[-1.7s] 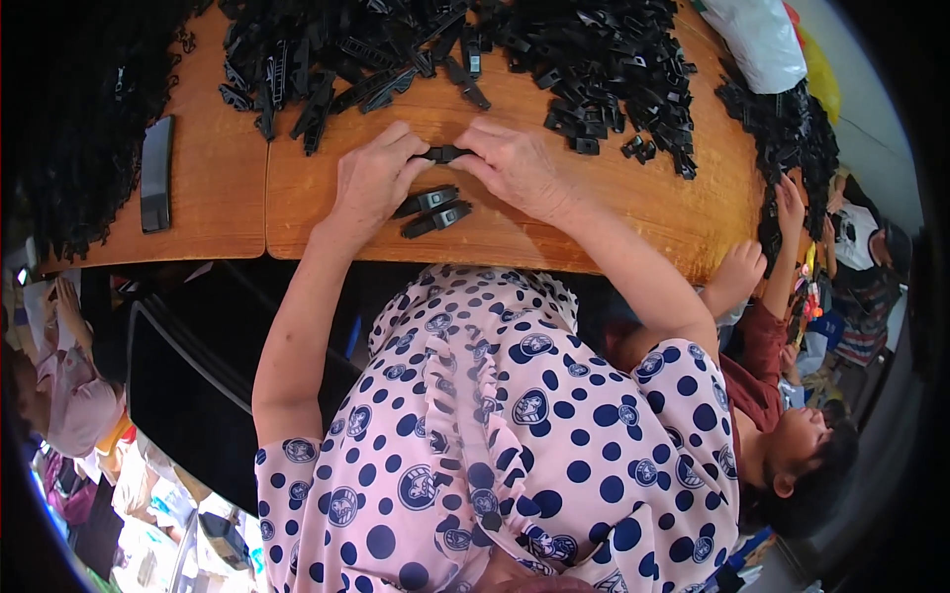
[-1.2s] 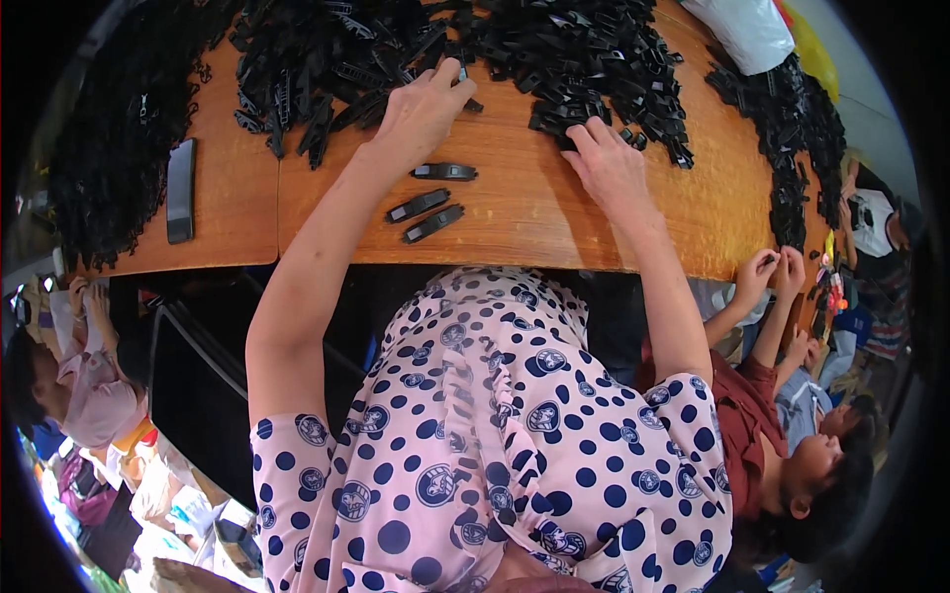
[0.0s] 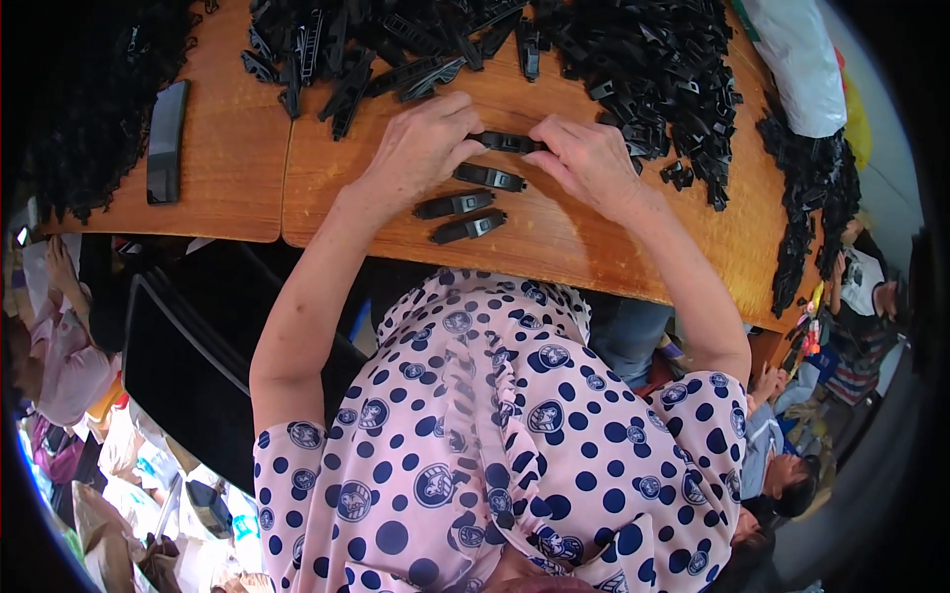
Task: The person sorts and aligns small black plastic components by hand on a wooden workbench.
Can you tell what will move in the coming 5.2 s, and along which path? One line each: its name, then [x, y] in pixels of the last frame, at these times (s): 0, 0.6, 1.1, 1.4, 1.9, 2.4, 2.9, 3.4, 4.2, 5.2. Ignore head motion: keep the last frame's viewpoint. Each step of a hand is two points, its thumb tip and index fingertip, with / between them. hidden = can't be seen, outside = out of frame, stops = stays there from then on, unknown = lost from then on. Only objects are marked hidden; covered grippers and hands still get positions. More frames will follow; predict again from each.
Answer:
black plastic clip: [469, 227] [440, 229] [298, 318] hidden hidden hidden hidden hidden hidden hidden
black plastic clip: [454, 203] [432, 206] [298, 311] hidden hidden hidden hidden hidden hidden hidden
black plastic clip: [490, 178] [452, 182] [291, 310] hidden hidden hidden hidden hidden hidden hidden
black plastic clip: [502, 141] [478, 152] [300, 289] hidden hidden hidden hidden hidden hidden hidden
black plastic clip: hidden hidden hidden hidden [354, 72] [418, 187] [403, 198] [403, 206] [425, 201] [437, 208]
small black plastic clip lever: hidden hidden hidden hidden [626, 156] [551, 170] [484, 190] [461, 189] hidden hidden
left hand: [479, 148]/[471, 129] [444, 219]/[432, 170] [318, 318]/[294, 301] [328, 228]/[304, 204] [347, 85]/[342, 44] [426, 168]/[407, 150] [392, 195]/[385, 165] [406, 196]/[403, 179] [399, 195]/[392, 179] [391, 155]/[389, 153]
right hand: [530, 159]/[539, 142] [512, 200]/[488, 132] [350, 295]/[312, 270] [404, 233]/[390, 203] [624, 169]/[632, 154] [550, 177]/[547, 165] [493, 202]/[490, 173] [463, 201]/[463, 182] [451, 188]/[460, 165] [501, 146]/[498, 136]

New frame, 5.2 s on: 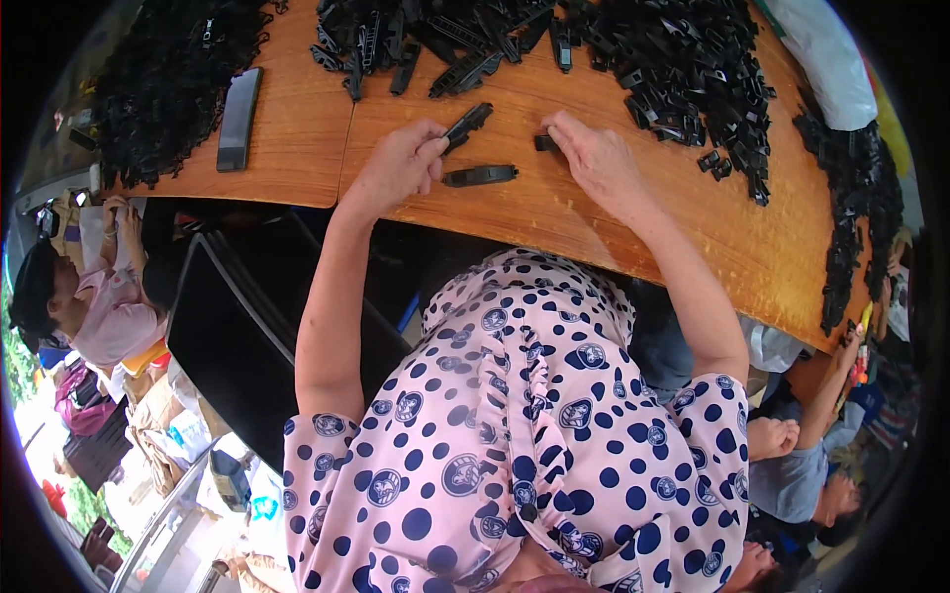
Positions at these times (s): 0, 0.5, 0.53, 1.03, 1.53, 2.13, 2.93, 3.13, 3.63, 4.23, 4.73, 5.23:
black plastic clip: [465, 126] [493, 141] [498, 148] [509, 160] [505, 175] stops
small black plastic clip lever: [546, 142] [563, 140] [565, 138] [551, 164] hidden hidden hidden hidden hidden hidden hidden hidden
black plastic clip: hidden hidden hidden hidden hidden [495, 139] [514, 155] [527, 152] [534, 124] [550, 141] stops
small black plastic clip lever: hidden hidden hidden hidden hidden [588, 121] [577, 120] [580, 118] [597, 121] [580, 146] [590, 142] [598, 139]
left hand: [446, 144]/[445, 145] [483, 160]/[486, 130] [487, 166]/[490, 136] [489, 171]/[481, 160] [476, 149]/[467, 134] [451, 116]/[441, 90] [491, 152]/[501, 139] [519, 146]/[541, 136] [517, 115]/[548, 102] [524, 141]/[522, 127] [524, 138]/[525, 126] [515, 137]/[514, 125]
right hand: [551, 139]/[549, 130] [570, 150]/[571, 131] [573, 149]/[574, 131] [551, 174]/[558, 159] [594, 132]/[608, 115] [604, 122]/[603, 99] [584, 127]/[573, 109] [583, 129]/[582, 107] [594, 134]/[603, 118] [580, 157]/[588, 140] [557, 148]/[570, 135] [588, 150]/[597, 137]

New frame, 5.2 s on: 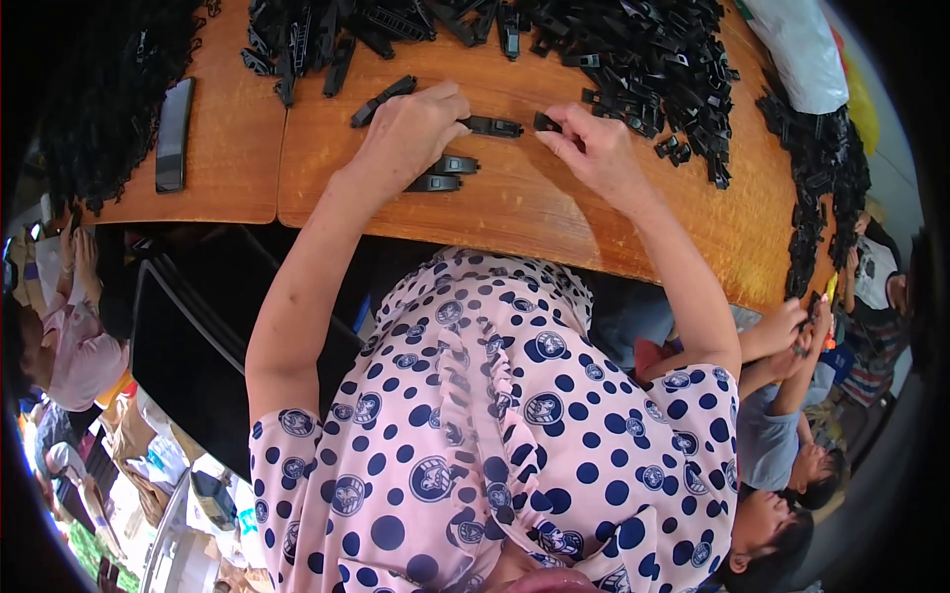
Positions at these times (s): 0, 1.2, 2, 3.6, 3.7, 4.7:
black plastic clip: [490, 127] [492, 147] stops
black plastic clip: [383, 101] [387, 94] [465, 104] hidden hidden [449, 138]
small black plastic clip lever: hidden [593, 96] [512, 102] hidden hidden hidden
left hand: [460, 126]/[458, 114] [383, 110]/[376, 92] [439, 117]/[436, 104] [524, 28]/[516, 24] [531, 31]/[522, 27] [501, 93]/[506, 79]
right hand: [537, 135]/[546, 121] [598, 115]/[598, 108] [511, 113]/[516, 95] [573, 133]/[564, 99] [577, 133]/[568, 101] [583, 102]/[573, 85]

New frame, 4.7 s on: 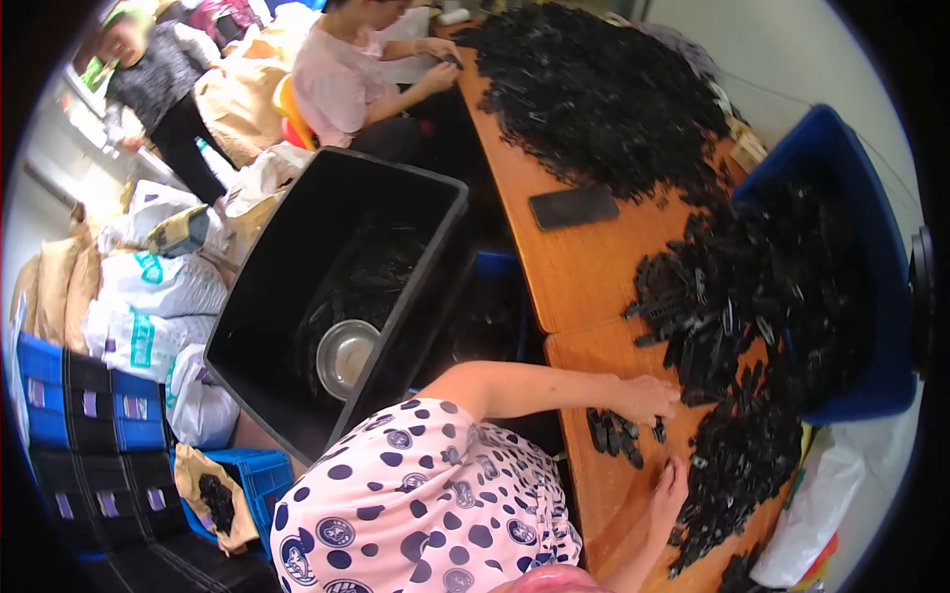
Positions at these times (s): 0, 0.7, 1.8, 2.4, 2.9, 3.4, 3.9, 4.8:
black plastic clip: [610, 434] [610, 434] [608, 414] hidden hidden hidden hidden hidden
black plastic clip: [629, 449] [629, 449] [627, 425] hidden hidden hidden hidden hidden
black plastic clip: [625, 424] [625, 424] [623, 402] hidden hidden hidden hidden hidden
black plastic clip: [659, 427] [648, 417] [640, 404] hidden hidden hidden hidden hidden
black plastic clip: hidden hidden hidden hidden hidden hidden [637, 394] [610, 416]
small black plastic clip lever: hidden hidden hidden hidden hidden hidden [663, 455] [620, 442]
black plastic clip: hidden hidden hidden hidden hidden [658, 401] [646, 419] [646, 419]
black plastic clip: hidden hidden hidden hidden hidden [671, 397] [658, 413] [658, 413]
left hand: [649, 423]/[659, 421] [639, 409]/[649, 399] [576, 409]/[621, 388] [451, 337]/[472, 307] [667, 344]/[694, 349] [643, 382]/[677, 385] [615, 392]/[626, 381] [590, 403]/[607, 398]
right hand: [666, 466]/[672, 454] [659, 453]/[671, 450] [621, 446]/[650, 410] [495, 358]/[508, 335] [686, 474]/[699, 465] [686, 457]/[692, 448] [656, 471]/[664, 464] [612, 444]/[624, 446]

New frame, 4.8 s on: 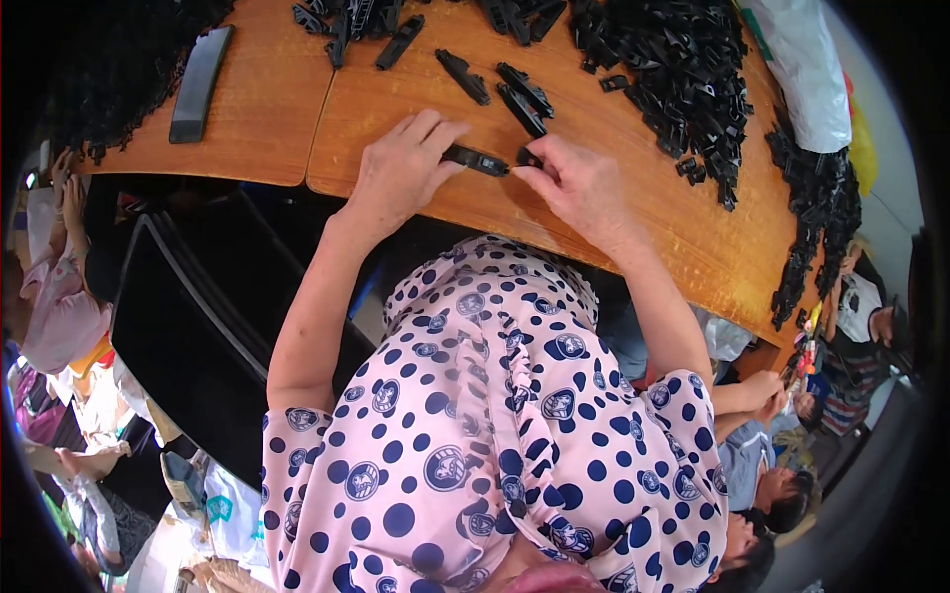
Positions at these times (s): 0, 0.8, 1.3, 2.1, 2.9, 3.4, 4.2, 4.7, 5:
black plastic clip: [475, 160] [474, 156] [497, 205] stops
black plastic clip: [462, 77] [462, 77] [472, 92] [523, 162] [523, 157] [528, 171] stops
small black plastic clip lever: hidden hidden hidden [603, 165] [539, 164] hidden hidden hidden hidden
black plastic clip: [521, 111] [521, 111] [521, 111] [521, 111] [521, 111] [535, 115] [530, 125] [526, 125] [526, 142]
small black plastic clip lever: hidden hidden hidden hidden hidden [615, 101] [575, 138] hidden hidden
left hand: [453, 164]/[460, 141] [457, 161]/[457, 143] [439, 97]/[444, 89] [491, 165]/[494, 149] [499, 164]/[500, 150] [508, 105]/[519, 95] [503, 132]/[502, 115] [512, 142]/[508, 127] [523, 123]/[516, 102]
right hand: [524, 171]/[540, 156] [513, 154]/[525, 138] [607, 102]/[602, 87] [594, 178]/[609, 165] [529, 176]/[543, 160] [627, 115]/[614, 95] [571, 152]/[577, 130] [546, 150]/[554, 135] [579, 107]/[564, 78]

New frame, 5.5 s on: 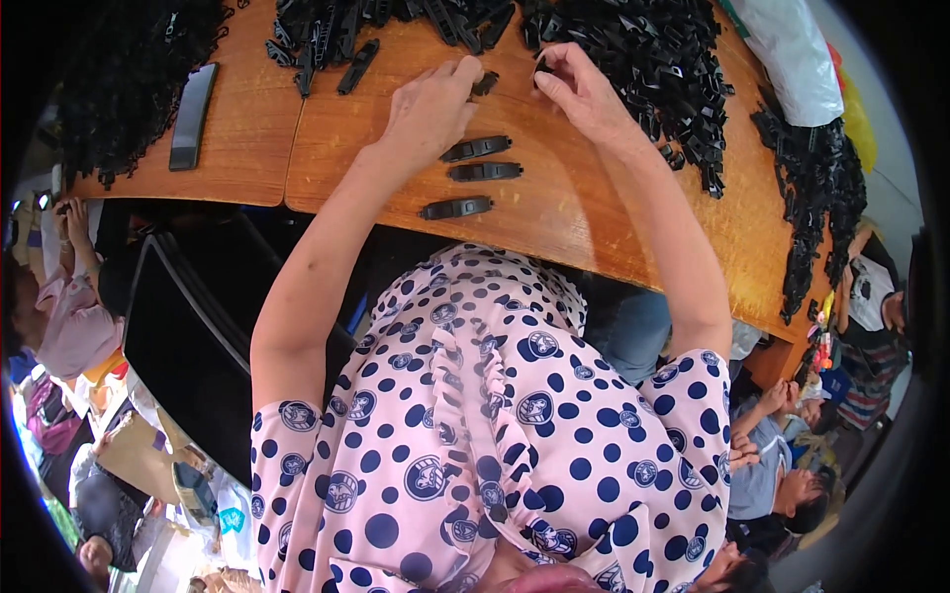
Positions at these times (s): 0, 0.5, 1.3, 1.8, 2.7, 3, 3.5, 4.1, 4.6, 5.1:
black plastic clip: [481, 85] [481, 107] [488, 121] stops
small black plastic clip lever: [543, 68] [533, 105] [523, 120] hidden hidden hidden hidden hidden hidden hidden
black plastic clip: hidden hidden hidden hidden [475, 89] [476, 88] [481, 87] [503, 109] stops
small black plastic clip lever: hidden hidden hidden hidden [537, 89] [511, 94] hidden hidden hidden hidden
small black plastic clip lever: hidden hidden hidden hidden hidden hidden hidden [551, 39] [534, 87] [536, 84]
left hand: [478, 105]/[466, 80] [466, 111]/[460, 90] [463, 129]/[457, 113] [450, 121]/[438, 104] [457, 93]/[461, 72] [456, 101]/[454, 87] [463, 99]/[464, 87] [478, 87]/[485, 66] [478, 106]/[484, 90] [465, 105]/[456, 88]
right hand: [535, 73]/[532, 58] [537, 101]/[545, 93] [525, 130]/[526, 111] [525, 92]/[537, 71] [542, 97]/[546, 81] [513, 104]/[519, 89] [500, 105]/[511, 91] [560, 60]/[548, 28] [570, 89]/[560, 79] [535, 91]/[543, 75]

